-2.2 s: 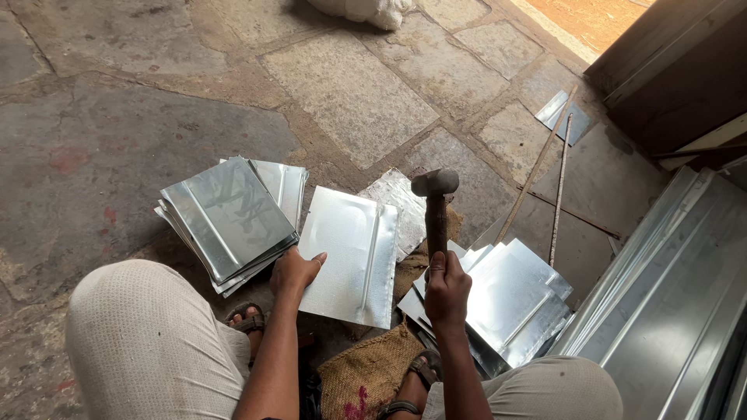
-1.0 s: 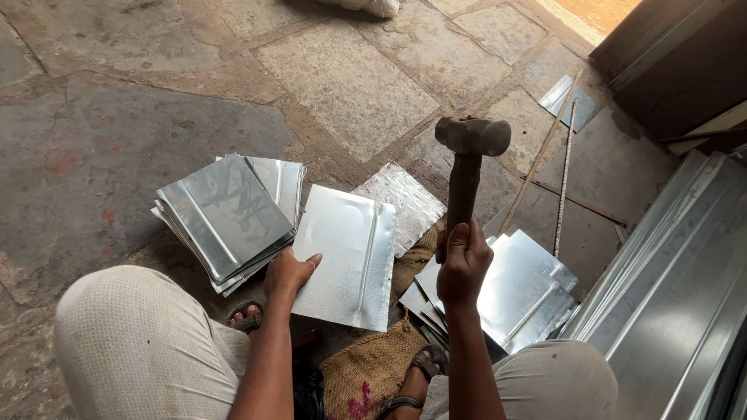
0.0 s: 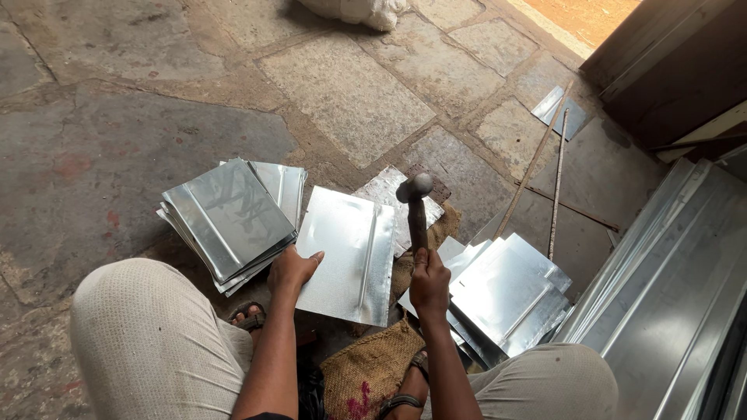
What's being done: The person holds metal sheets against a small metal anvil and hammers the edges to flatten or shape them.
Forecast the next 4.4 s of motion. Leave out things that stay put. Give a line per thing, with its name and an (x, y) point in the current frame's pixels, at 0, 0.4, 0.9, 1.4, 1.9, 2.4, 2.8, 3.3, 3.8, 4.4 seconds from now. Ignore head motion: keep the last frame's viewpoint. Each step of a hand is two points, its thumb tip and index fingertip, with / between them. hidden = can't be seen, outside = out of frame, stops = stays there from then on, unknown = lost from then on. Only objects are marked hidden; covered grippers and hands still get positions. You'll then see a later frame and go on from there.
hammer with wooden handle: (417, 217) (457, 229) (541, 241) (504, 235) (451, 227) (451, 209) (422, 221) (413, 225) (418, 225) (415, 230)
ribbed shiny metal sheet: (345, 255) (344, 239) (399, 214) (370, 229) (343, 225) (346, 221) (344, 219) (339, 214) (335, 206) (332, 203)
left hand: (323, 255)/(293, 250) (320, 241)/(295, 242) (369, 212)/(365, 219) (294, 220)/(281, 222) (313, 228)/(298, 236) (338, 231)/(299, 223) (337, 227)/(298, 222) (331, 220)/(295, 220) (327, 214)/(294, 218) (327, 209)/(294, 215)
right hand: (422, 252)/(413, 264) (462, 265)/(447, 275) (528, 268)/(504, 268) (494, 264)/(478, 274) (439, 261)/(464, 236) (432, 249)/(457, 217) (419, 260)/(432, 232) (412, 262)/(425, 234) (413, 267)/(427, 236) (407, 265)/(422, 234)

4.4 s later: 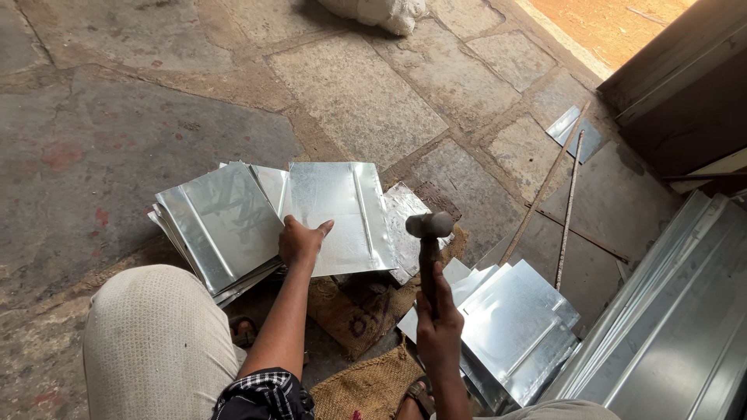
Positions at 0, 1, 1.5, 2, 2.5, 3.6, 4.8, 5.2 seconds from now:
hammer with wooden handle: (428, 259) (406, 266) (417, 269) (417, 267) (444, 246) (458, 227) (416, 256) (428, 253)
ribbed shiny metal sheet: (338, 218) (350, 229) (348, 229) (347, 227) (347, 237) (350, 266) (347, 265) (350, 258)
left hand: (333, 225)/(297, 228) (340, 236)/(302, 235) (338, 236)/(300, 233) (338, 235)/(299, 235) (339, 245)/(298, 240) (338, 274)/(294, 256) (337, 272)/(296, 262) (338, 265)/(299, 259)
right hand: (418, 296)/(436, 264) (405, 292)/(416, 265) (414, 301)/(423, 275) (412, 299)/(422, 277) (436, 284)/(452, 256) (447, 268)/(466, 236) (409, 290)/(418, 264) (417, 289)/(432, 262)

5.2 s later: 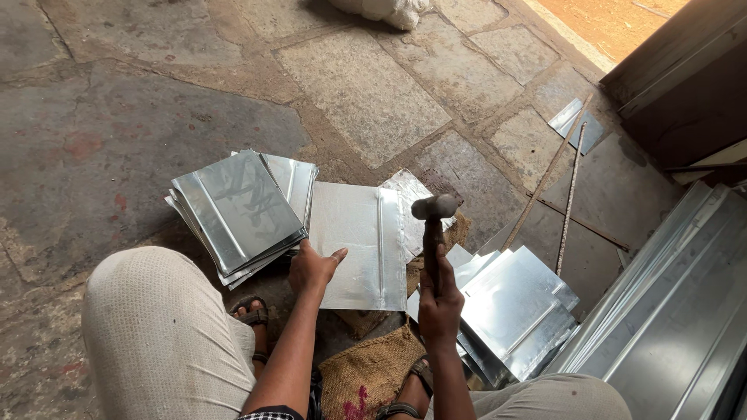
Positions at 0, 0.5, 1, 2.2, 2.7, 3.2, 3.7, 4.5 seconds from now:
hammer with wooden handle: (433, 239) (434, 243) (413, 258) (438, 231) (430, 229) (429, 221) (418, 259) (405, 248)
ribbed shiny metal sheet: (357, 246) (355, 247) (353, 249) (356, 257) (355, 257) (354, 256) (343, 245) (531, 284)
left hand: (345, 253)/(308, 248) (344, 253)/(307, 251) (343, 254)/(306, 252) (342, 266)/(306, 260) (343, 262)/(305, 256) (340, 261)/(304, 257) (304, 236)/(293, 245) (501, 254)/(489, 257)
right hand: (422, 274)/(436, 248) (423, 278)/(437, 250) (413, 287)/(421, 264) (431, 263)/(442, 242) (426, 263)/(437, 239) (421, 263)/(432, 239) (413, 288)/(423, 266) (399, 278)/(408, 256)

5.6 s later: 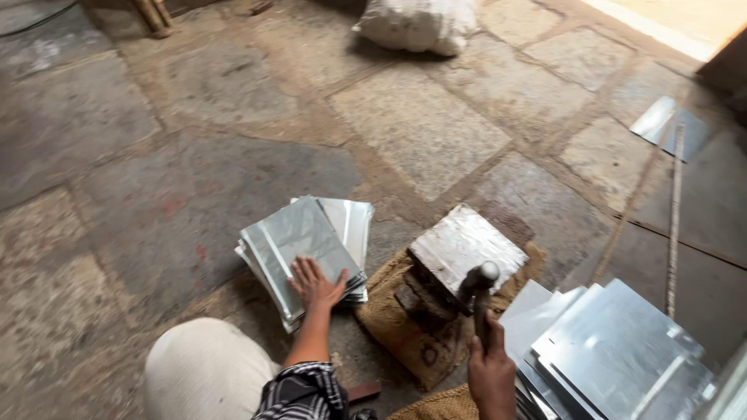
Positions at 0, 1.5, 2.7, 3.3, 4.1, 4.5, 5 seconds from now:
hammer with wooden handle: (481, 306) (510, 304) (510, 288) (481, 301) (613, 236) (487, 267) (662, 186)
ribbed shiny metal sheet: (303, 250) (277, 206) (416, 271) (400, 296) (398, 297) (400, 295) (398, 290)
left hand: (346, 269)/(308, 254) (281, 235)/(265, 226) (396, 252)/(355, 244) (379, 297)/(351, 280) (381, 296)/(353, 280) (382, 294)/(352, 278) (379, 291)/(350, 276)
right hand: (477, 337)/(490, 312) (499, 334)/(524, 308) (497, 317)/(520, 294) (473, 327)/(490, 305) (569, 286)/(636, 257) (477, 293)/(501, 269) (592, 236)/(667, 208)

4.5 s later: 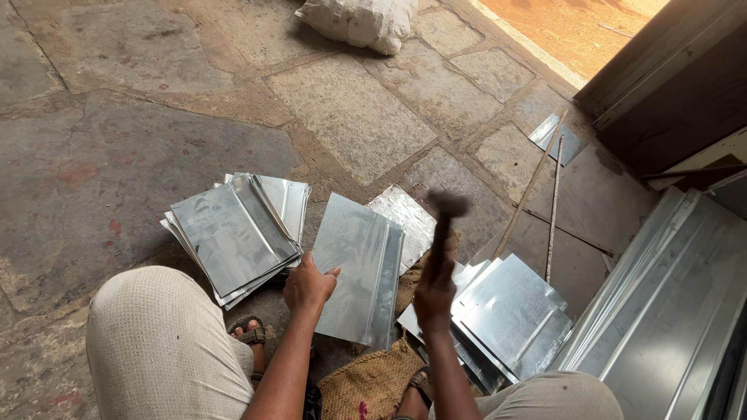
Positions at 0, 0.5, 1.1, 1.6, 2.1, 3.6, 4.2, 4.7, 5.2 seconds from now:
hammer with wooden handle: (441, 237) (591, 155) (470, 208) (483, 205) (586, 161) (468, 235) (411, 254) (677, 198) (433, 250)
ribbed shiny metal sheet: (356, 271) (352, 267) (351, 267) (354, 255) (356, 253) (358, 234) (357, 229) stops
left hand: (338, 270)/(307, 257) (335, 267)/(304, 256) (333, 269)/(301, 259) (337, 257)/(305, 247) (337, 254)/(308, 246) (342, 236)/(316, 234) (341, 232)/(315, 231) (341, 230)/(315, 229) (340, 223)/(316, 224)
right hand: (432, 260)/(453, 238) (542, 194)/(592, 171) (464, 236)/(479, 207) (431, 236)/(451, 214) (546, 201)/(599, 174) (458, 267)/(479, 240) (412, 277)/(433, 246) (654, 201)/(682, 167) (429, 276)/(424, 279)

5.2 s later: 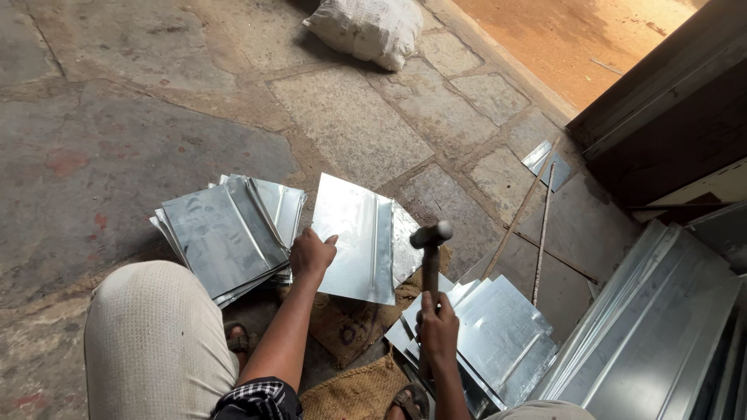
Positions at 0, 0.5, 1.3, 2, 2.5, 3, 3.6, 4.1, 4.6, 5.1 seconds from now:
hammer with wooden handle: (430, 270) (544, 289) (564, 260) (684, 276) (470, 256) (403, 284) (571, 236) (483, 244) (426, 275) (409, 275)
ribbed shiny metal sheet: (354, 239) (358, 234) (356, 227) (352, 219) stops
left hand: (338, 236)/(313, 235) (343, 230)/(320, 230) (338, 225)/(317, 228) (336, 218)/(315, 220) stops
right hand: (425, 295)/(419, 297) (463, 277)/(453, 270) (511, 285)/(484, 272) (567, 293)/(538, 266) (474, 289)/(443, 300) (416, 303)/(402, 325) (512, 255)/(505, 258) (463, 282)/(460, 284) (425, 306)/(415, 316) (410, 297)/(402, 313)

